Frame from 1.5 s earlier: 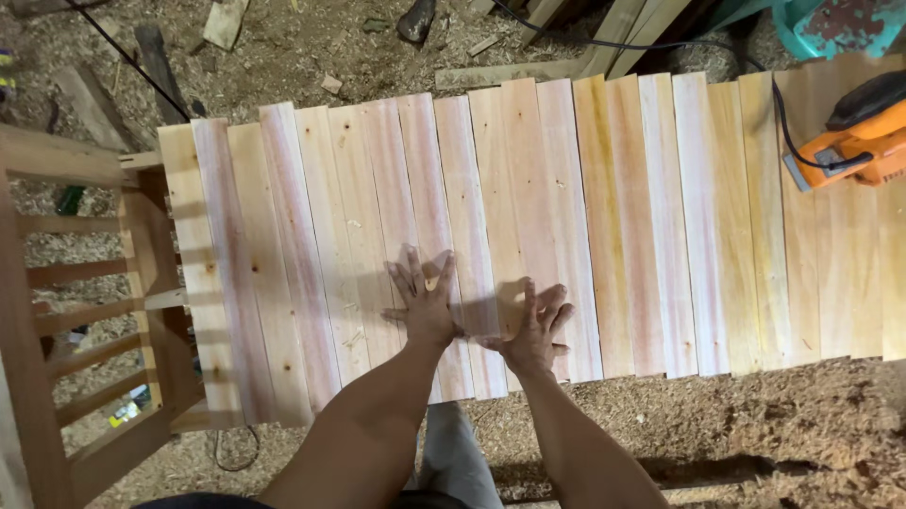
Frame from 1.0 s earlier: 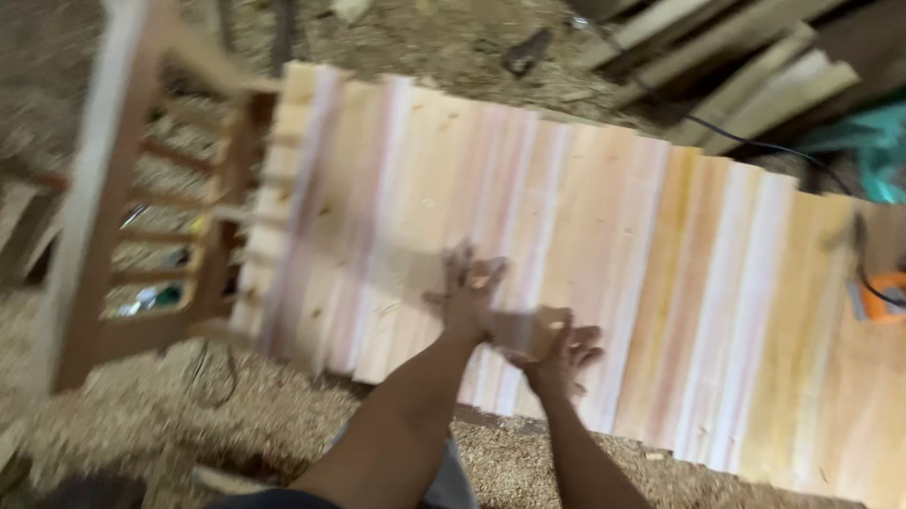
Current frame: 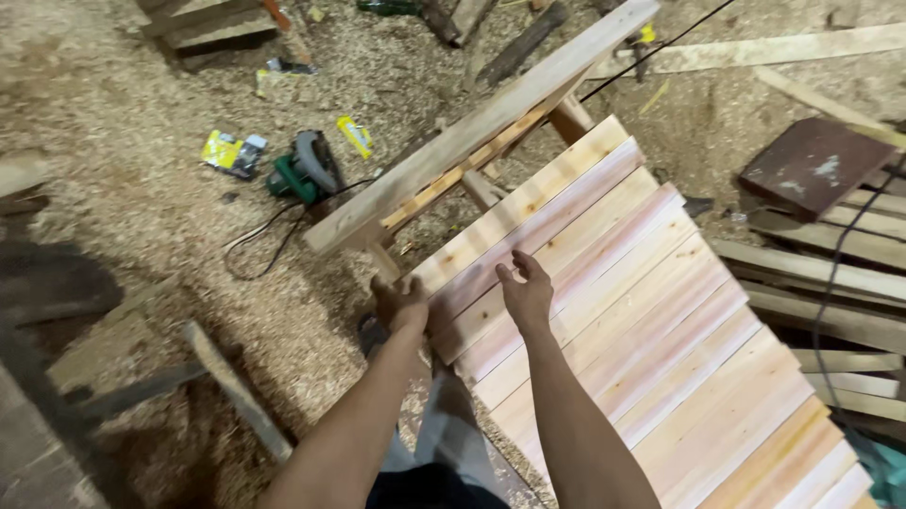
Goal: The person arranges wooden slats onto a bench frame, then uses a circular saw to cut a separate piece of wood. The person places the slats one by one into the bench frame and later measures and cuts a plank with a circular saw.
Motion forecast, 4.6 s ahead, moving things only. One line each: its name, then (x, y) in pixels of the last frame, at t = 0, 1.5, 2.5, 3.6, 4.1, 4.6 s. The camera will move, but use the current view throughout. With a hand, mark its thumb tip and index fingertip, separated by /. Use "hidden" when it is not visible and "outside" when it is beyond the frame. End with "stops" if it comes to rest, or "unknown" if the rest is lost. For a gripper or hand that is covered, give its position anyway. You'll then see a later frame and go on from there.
yellowish knotty wooden slat: (517, 202) (482, 184) (481, 169) stops
pink streaked wooden slat: (535, 229) (535, 229) (526, 229) (493, 203) stops
pale knotty wooden slat: (558, 256) (558, 256) (558, 256) (558, 256) (523, 245) (512, 229)
left hand: (416, 272)/(365, 267) (375, 264)/(357, 264) (417, 305)/(410, 323) (379, 296)/(364, 287) (408, 312)/(416, 317) (387, 301)/(394, 303)
right hand: (497, 266)/(514, 250) (547, 127)/(571, 103) (588, 122)/(602, 120) (568, 129)/(587, 97) (608, 157)/(617, 150) (598, 144)/(600, 124)

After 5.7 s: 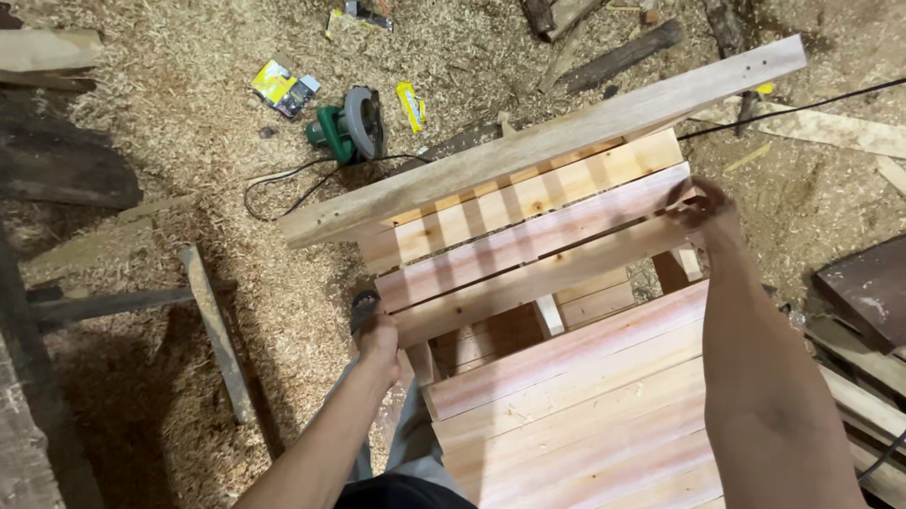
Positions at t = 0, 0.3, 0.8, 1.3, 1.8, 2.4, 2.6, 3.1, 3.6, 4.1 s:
pale knotty wooden slat: (541, 280) (541, 279) (545, 273) (544, 272) (554, 269) (556, 259) (552, 265) stops
pink streaked wooden slat: (578, 346) (578, 346) (578, 346) (578, 346) (578, 346) (578, 346) (578, 346) (578, 346) (594, 356) (582, 327)
left hand: (389, 304)/(391, 294) (397, 315)/(397, 316) (393, 314)/(401, 310) (388, 308)/(376, 306) (474, 350)/(493, 294) (469, 352)/(495, 292) (472, 355)/(492, 293) (477, 353)/(494, 293) (491, 368)/(487, 339) (459, 371)/(467, 342)
right hand: (662, 208)/(672, 171) (683, 210)/(703, 179) (666, 204)/(684, 190) (670, 204)/(721, 180) (550, 280)/(563, 279) (558, 279)/(559, 270) (557, 282)/(559, 272) (553, 279)/(559, 272) (574, 314)/(579, 307) (599, 293)/(600, 309)

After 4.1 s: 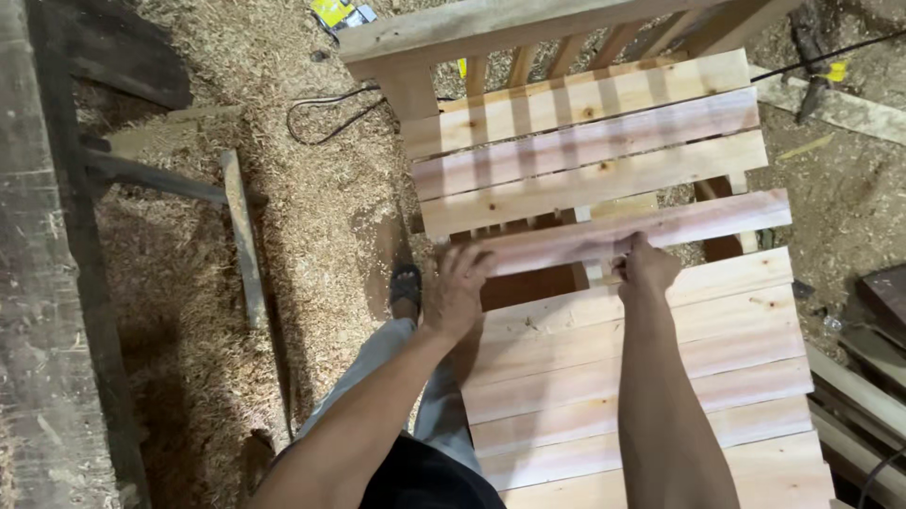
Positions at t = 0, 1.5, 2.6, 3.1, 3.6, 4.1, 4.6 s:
pink streaked wooden slat: (616, 236) (598, 227) stops
pale wooden slat with shavings: (616, 297) (616, 297) (607, 285) (609, 273) (604, 267) (602, 260) (599, 258)
left hand: (477, 280)/(490, 249) (450, 251)/(448, 238) (483, 321)/(483, 292) (456, 312)/(442, 284) (461, 322)/(441, 280) (458, 321)/(433, 280) (456, 322)/(427, 292)
right hand: (633, 230)/(631, 250) (627, 214)/(618, 225) (602, 262)/(608, 263) (629, 266)/(638, 270) (632, 267)/(635, 268) (627, 265)/(630, 262) (626, 269)/(634, 271)

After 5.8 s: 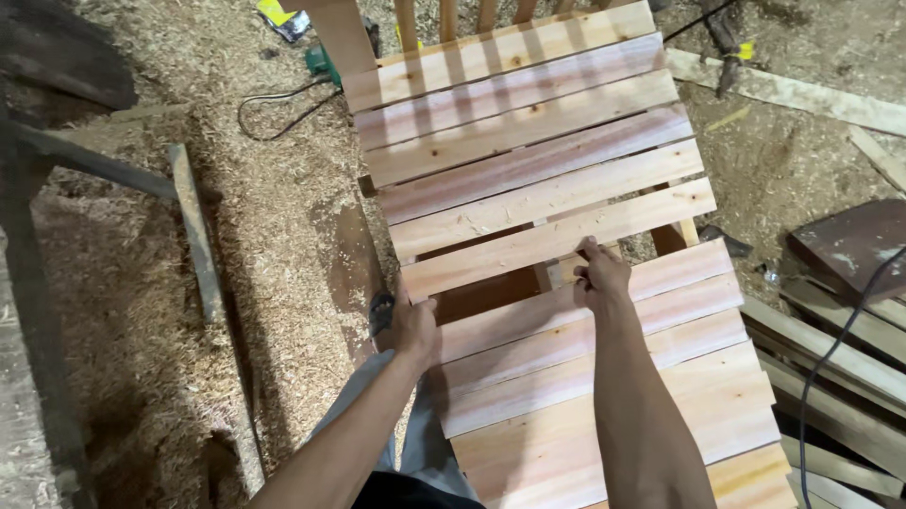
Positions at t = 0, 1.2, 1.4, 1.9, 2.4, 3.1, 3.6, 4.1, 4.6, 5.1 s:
light pink wooden slat: (580, 301) (578, 304) (573, 295) (572, 287) (568, 275) stops
light pink wooden slat: (587, 336) (587, 336) (587, 336) (587, 336) (587, 336) (587, 336) (587, 336) (577, 318) (580, 309) (575, 303)
left hand: (434, 302)/(402, 269) (434, 324)/(412, 305) (429, 328)/(406, 302) (428, 340)/(424, 304) (431, 338)/(417, 299) (431, 338)/(404, 302) (434, 338)/(402, 304) (441, 346)/(433, 331) (441, 377)/(422, 339) (443, 365)/(421, 324)
right hand: (588, 233)/(581, 245) (569, 287)/(570, 278) (568, 282)/(579, 270) (610, 282)/(607, 297) (607, 270)/(603, 281) (609, 267)/(602, 278) (608, 267)/(601, 274) (585, 307)/(586, 297) (606, 308)/(601, 313) (604, 303)/(599, 306)

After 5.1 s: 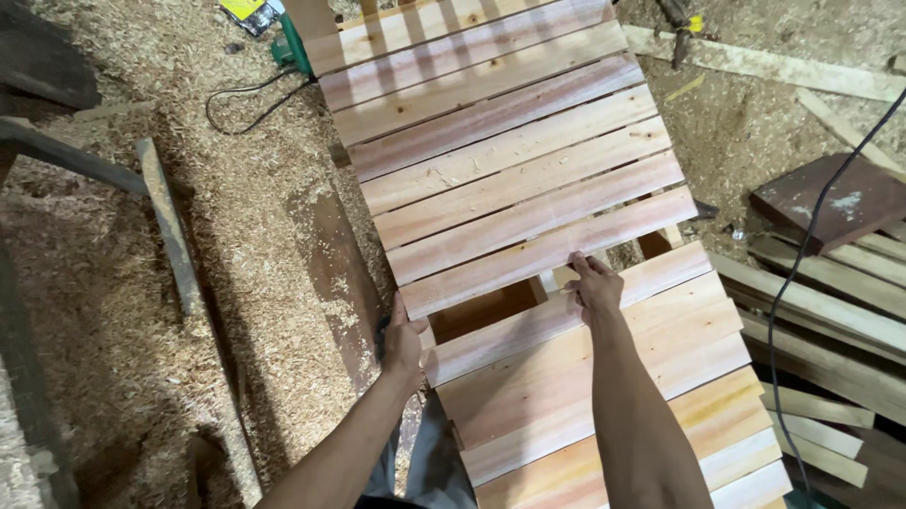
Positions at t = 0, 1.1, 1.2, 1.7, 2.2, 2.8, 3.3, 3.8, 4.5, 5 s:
white-edged pinkish wooden slat: (569, 312) (569, 312) (569, 312) (569, 312) (569, 312) (565, 287) stops
left hand: (423, 321)/(399, 287) (422, 322)/(395, 290) (422, 322)/(397, 292) (418, 317)/(398, 290) (429, 338)/(422, 338) (436, 342)/(418, 324) (434, 343)/(403, 318) (428, 344)/(404, 316) (425, 340)/(414, 313) (430, 371)/(442, 359)
right hand: (576, 253)/(572, 258) (574, 249)/(576, 253) (573, 249)/(575, 252) (575, 248)/(577, 252) (571, 290)/(572, 282) (588, 277)/(583, 287) (587, 279)/(583, 284) (586, 279)/(582, 284) (588, 280)/(581, 284) (575, 322)/(581, 299)

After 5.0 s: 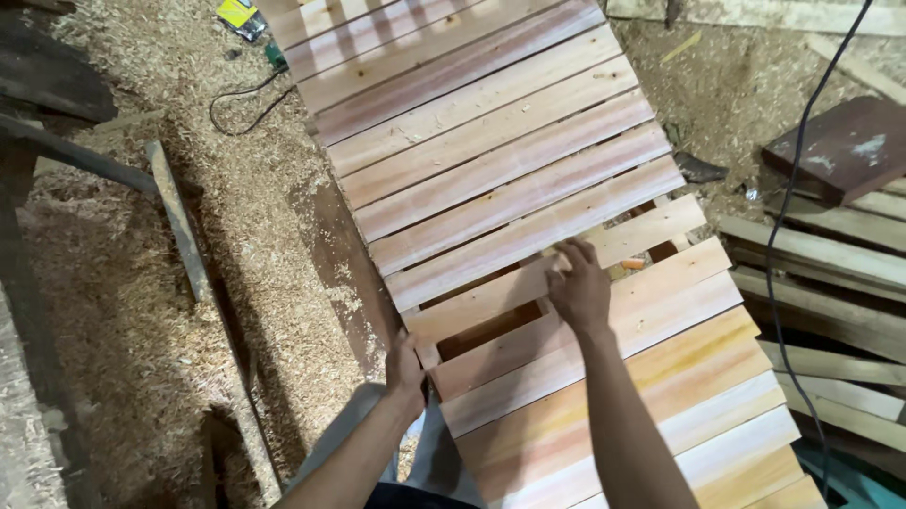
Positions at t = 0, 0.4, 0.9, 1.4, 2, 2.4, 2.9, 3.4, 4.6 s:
salmon-colored wooden slat: (572, 322) (572, 322) (572, 322) (572, 322) (572, 322) (579, 315) (572, 307) (573, 299) (563, 297)
left hand: (412, 331)/(426, 320) (413, 324)/(412, 315) (408, 321)/(422, 317) (406, 316)/(425, 316) (405, 314)/(432, 309) (434, 343)/(438, 346) (439, 359)/(435, 355) (436, 345)/(429, 340) (412, 342)/(442, 332)
right hand: (552, 270)/(557, 248) (606, 262)/(635, 268) (586, 260)/(587, 273) (587, 254)/(586, 267) (585, 253)/(589, 258) (585, 287)/(588, 278) (610, 291)/(634, 296) (598, 287)/(603, 302) (600, 280)/(604, 283)

